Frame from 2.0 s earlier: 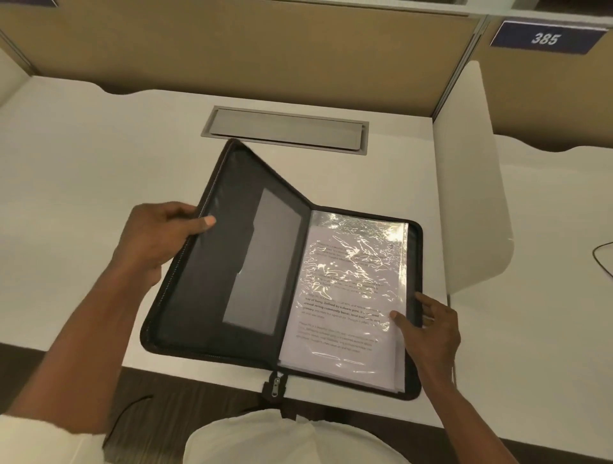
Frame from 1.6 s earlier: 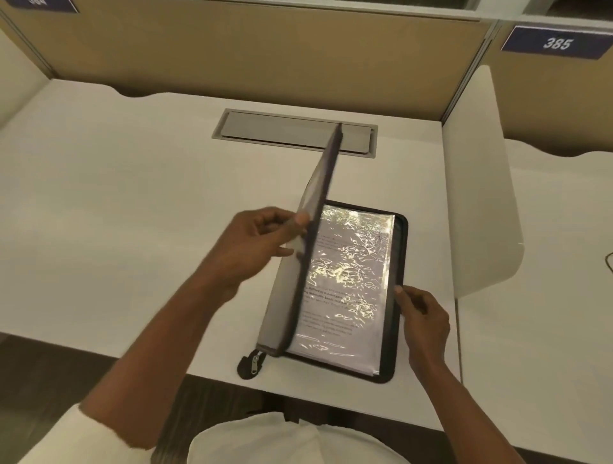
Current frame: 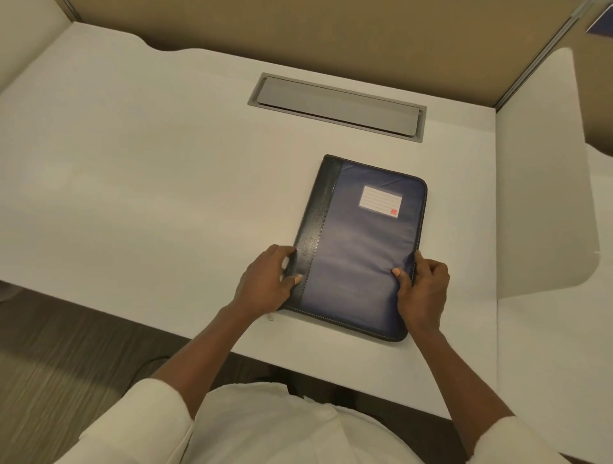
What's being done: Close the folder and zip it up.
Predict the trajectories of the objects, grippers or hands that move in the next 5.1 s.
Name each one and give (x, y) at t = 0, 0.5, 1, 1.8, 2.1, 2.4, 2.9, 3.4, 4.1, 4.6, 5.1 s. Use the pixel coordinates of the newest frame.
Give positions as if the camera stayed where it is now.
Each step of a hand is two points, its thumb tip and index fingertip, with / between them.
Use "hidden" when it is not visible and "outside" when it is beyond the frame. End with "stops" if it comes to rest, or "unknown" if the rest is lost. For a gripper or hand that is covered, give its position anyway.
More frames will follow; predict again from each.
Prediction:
left hand: (299, 276)/(293, 249) (262, 318)/(271, 305) (266, 318)/(273, 313) (263, 316)/(262, 311) (259, 313)/(260, 308) (259, 310)/(259, 305) (333, 300)/(306, 250) (339, 322)/(324, 263) (336, 322)/(319, 268) (364, 309)/(333, 256) (362, 309)/(335, 256)
right hand: (397, 270)/(417, 255) (295, 321)/(303, 320) (272, 328)/(282, 319) (279, 323)/(291, 321) (305, 327)/(313, 330) (336, 334)/(345, 341) (348, 331)/(354, 341) (377, 349)/(384, 358) (404, 345)/(405, 351) (408, 337)/(412, 334) (410, 323)/(414, 321)

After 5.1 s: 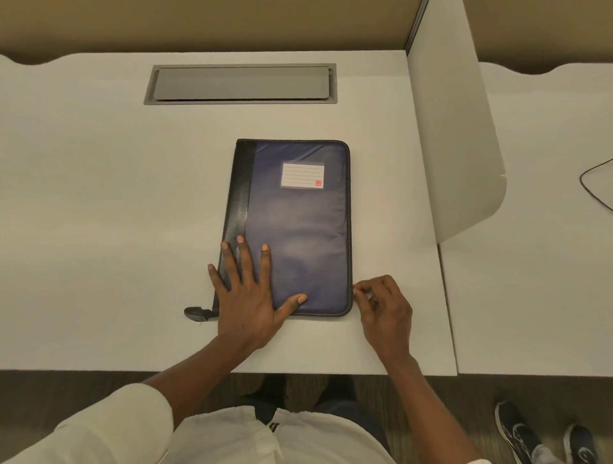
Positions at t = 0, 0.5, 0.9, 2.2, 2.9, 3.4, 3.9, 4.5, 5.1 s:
left hand: (301, 293)/(263, 245) (321, 267)/(263, 242) (318, 266)/(259, 233) (341, 258)/(309, 212) (340, 258)/(308, 212) (341, 255)/(308, 212) (354, 226)/(318, 174) (354, 225)/(321, 169) (352, 222)/(320, 169)
right hand: (356, 292)/(360, 289) (356, 278)/(360, 276) (357, 270)/(360, 270) (356, 228)/(358, 228) (355, 195)/(357, 195) (355, 184)/(354, 182) (356, 182)/(356, 181) (357, 160)/(355, 159) (338, 145)/(334, 140)

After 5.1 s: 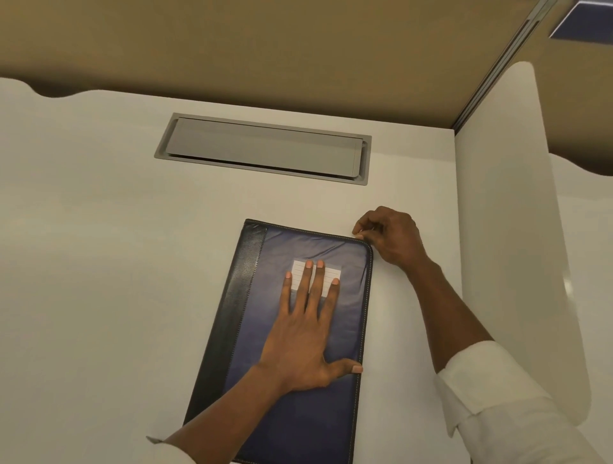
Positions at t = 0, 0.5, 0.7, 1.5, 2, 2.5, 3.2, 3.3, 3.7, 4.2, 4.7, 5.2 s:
left hand: (365, 363)/(335, 278) (363, 362)/(333, 278) (363, 362)/(334, 278) (361, 360)/(332, 278) (360, 358)/(332, 278) (359, 358)/(329, 278) (358, 357)/(328, 277) (357, 358)/(328, 278) (358, 362)/(330, 278) (307, 350)/(270, 283) (282, 358)/(243, 295) (270, 365)/(238, 302)
right hand: (361, 239)/(358, 235) (343, 234)/(338, 233) (335, 231)/(330, 230) (307, 228)/(303, 226) (291, 225)/(287, 224) (272, 221)/(268, 220) (257, 215)/(251, 218) (260, 218)/(256, 220) (289, 220)/(279, 220) (344, 293)/(360, 271) (336, 326)/(354, 298) (330, 328)/(347, 299)

